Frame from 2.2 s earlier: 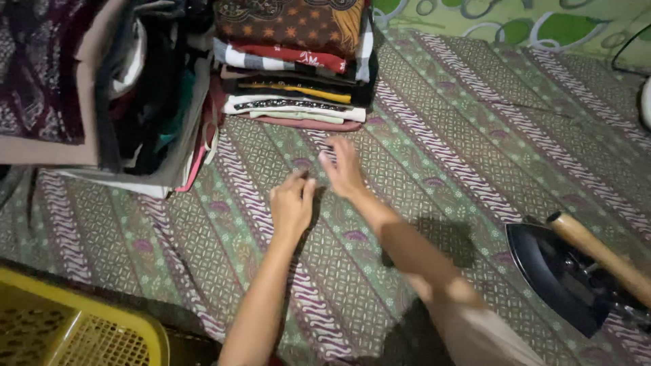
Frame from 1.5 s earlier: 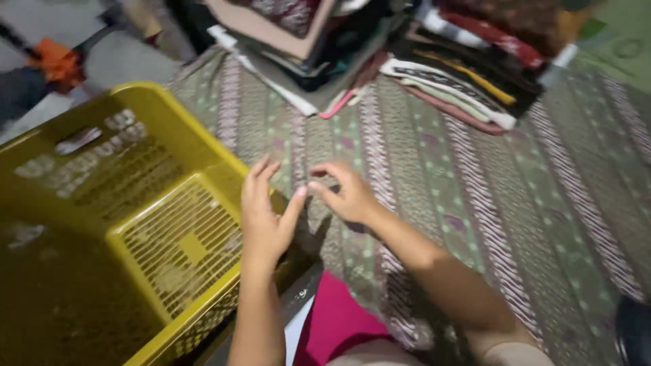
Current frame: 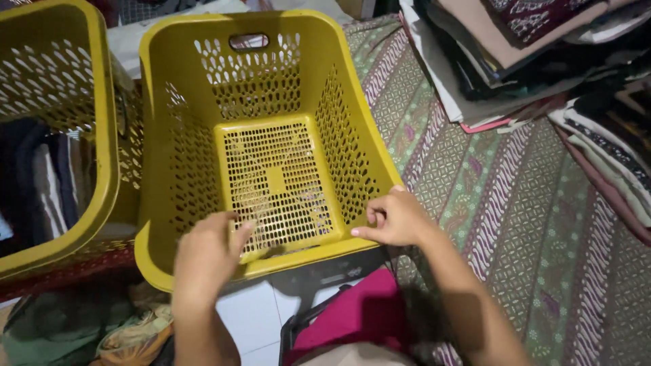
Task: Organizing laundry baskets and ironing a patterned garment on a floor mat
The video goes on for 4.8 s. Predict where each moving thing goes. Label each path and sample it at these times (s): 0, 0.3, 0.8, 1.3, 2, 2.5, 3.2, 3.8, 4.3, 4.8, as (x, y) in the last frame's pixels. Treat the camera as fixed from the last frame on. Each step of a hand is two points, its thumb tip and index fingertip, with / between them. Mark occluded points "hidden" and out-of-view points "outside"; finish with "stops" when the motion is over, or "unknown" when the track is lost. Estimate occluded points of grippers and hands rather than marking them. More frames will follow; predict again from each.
left hand: (250, 223)/(230, 216) (256, 240)/(236, 229) (435, 235)/(439, 232) (471, 289)/(483, 264) (471, 280)/(487, 251) (465, 265)/(485, 238) (463, 258)/(479, 231) (471, 241)/(477, 223) (311, 168)/(309, 151) (306, 200)/(293, 188)
right hand: (356, 234)/(378, 228) (360, 233)/(376, 221) (436, 233)/(436, 219) (487, 309)/(517, 306) (480, 296)/(520, 296) (479, 281)/(518, 282) (471, 272)/(509, 272) (478, 257)/(511, 250) (330, 164)/(336, 143) (354, 198)/(357, 170)

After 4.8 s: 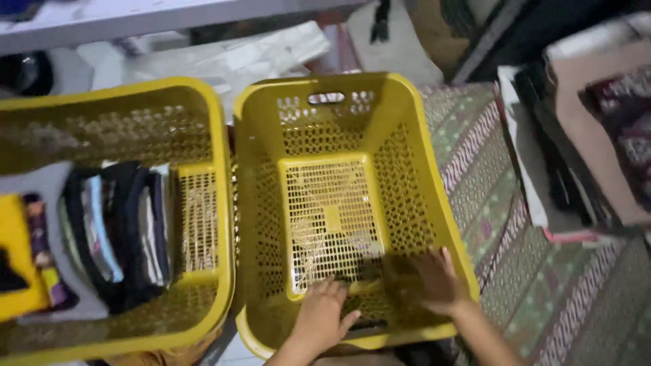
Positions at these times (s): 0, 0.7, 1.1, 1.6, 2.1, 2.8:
yellow laundry basket with folded clothes: (107, 219) (107, 219) (107, 219) (78, 313) (117, 288) (149, 274)
left hand: (356, 313)/(342, 289) (367, 307)/(355, 296) (240, 345)/(233, 334) (69, 365)/outside outside outside
right hand: (406, 294)/(413, 259) (395, 283)/(402, 254) (316, 253)/(317, 218) (276, 237)/(291, 206) (311, 232)/(320, 212) (352, 211)/(349, 187)

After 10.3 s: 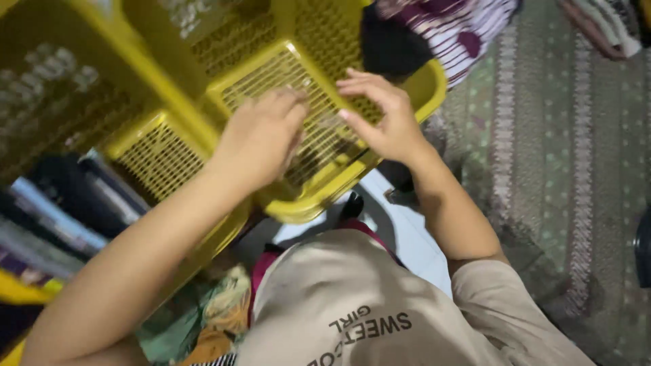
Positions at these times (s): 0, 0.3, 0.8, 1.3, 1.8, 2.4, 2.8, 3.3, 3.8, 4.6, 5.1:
maroon and white striped garment: (453, 28) (410, 26) (468, 53) (483, 101) (460, 93) (477, 23) (628, 142) stops
black garment: (392, 46) (392, 46) (386, 58) (480, 145) stops
mustard patterned garment: hidden hidden hidden (406, 79) (384, 76) (305, 17) (435, 95) (527, 198) (527, 217) (561, 241) (536, 219)
left hand: (302, 136)/(303, 116) (319, 128)/(318, 106) (342, 97)/(332, 74) (397, 124)/(390, 72) (382, 125)/(385, 95) (288, 31)/(285, 8) (390, 73)/(411, 42) (488, 210)/(497, 182) (488, 240)/(489, 239) (461, 204)/(473, 172) (487, 219)/(487, 217)
right hand: (342, 113)/(342, 93) (384, 90)/(411, 61) (585, 102)/(575, 83) (530, 181)/(577, 194) (467, 152)/(485, 132) (446, 75)/(467, 26) (481, 121)/(474, 96) (557, 233)/(557, 232) (505, 238)/(509, 238) (543, 284)/(583, 290) (521, 238)/(530, 248)

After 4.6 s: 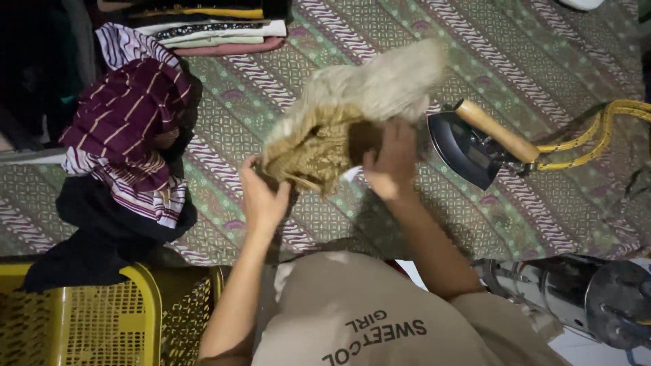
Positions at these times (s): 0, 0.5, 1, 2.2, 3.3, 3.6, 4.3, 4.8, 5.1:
mustard patterned garment: (341, 122) (322, 126) (302, 193) (313, 153) (323, 174) (320, 167) (334, 175) (328, 174) (324, 140)
left hand: (286, 179)/(259, 158) (309, 163)/(310, 160) (324, 176)/(325, 164) (227, 172)/(198, 134) (304, 209)/(279, 173) (267, 193)/(264, 185) (292, 174)/(258, 161) (261, 147)/(265, 155) (186, 96)/(208, 111)
right hand: (371, 151)/(381, 128) (334, 145)/(346, 141) (328, 281)/(289, 247) (411, 106)/(403, 103) (331, 208)/(333, 193) (372, 145)/(376, 142) (304, 215)/(321, 205) (333, 184)/(327, 181) (445, 97)/(457, 85)

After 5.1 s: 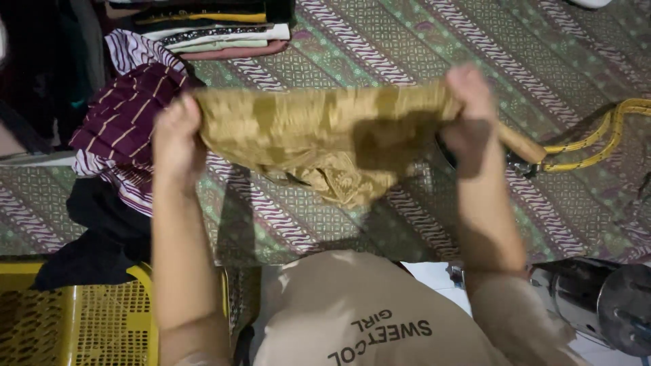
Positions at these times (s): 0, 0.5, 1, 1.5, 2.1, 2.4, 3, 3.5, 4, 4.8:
mustard patterned garment: (325, 134) (316, 131) (300, 156) (302, 155) (291, 158) (275, 162) (276, 166) (266, 160) (270, 153) (316, 43)
left hand: (188, 92)/(210, 106) (250, 199)/(257, 191) (212, 184)/(217, 180) (233, 166)/(229, 161) (203, 187)/(189, 189) (180, 205)/(173, 226) (186, 214)/(187, 191) (235, 209)/(212, 205) (237, 222)/(223, 190) (218, 90)/(223, 84)
right hand: (446, 88)/(457, 75) (457, 132)/(450, 130) (287, 194)/(296, 174) (278, 179)/(265, 167) (281, 182)/(275, 172) (279, 186)/(275, 166) (337, 142)/(345, 128) (351, 135)/(357, 129) (390, 150)/(384, 130) (464, 69)/(463, 60)

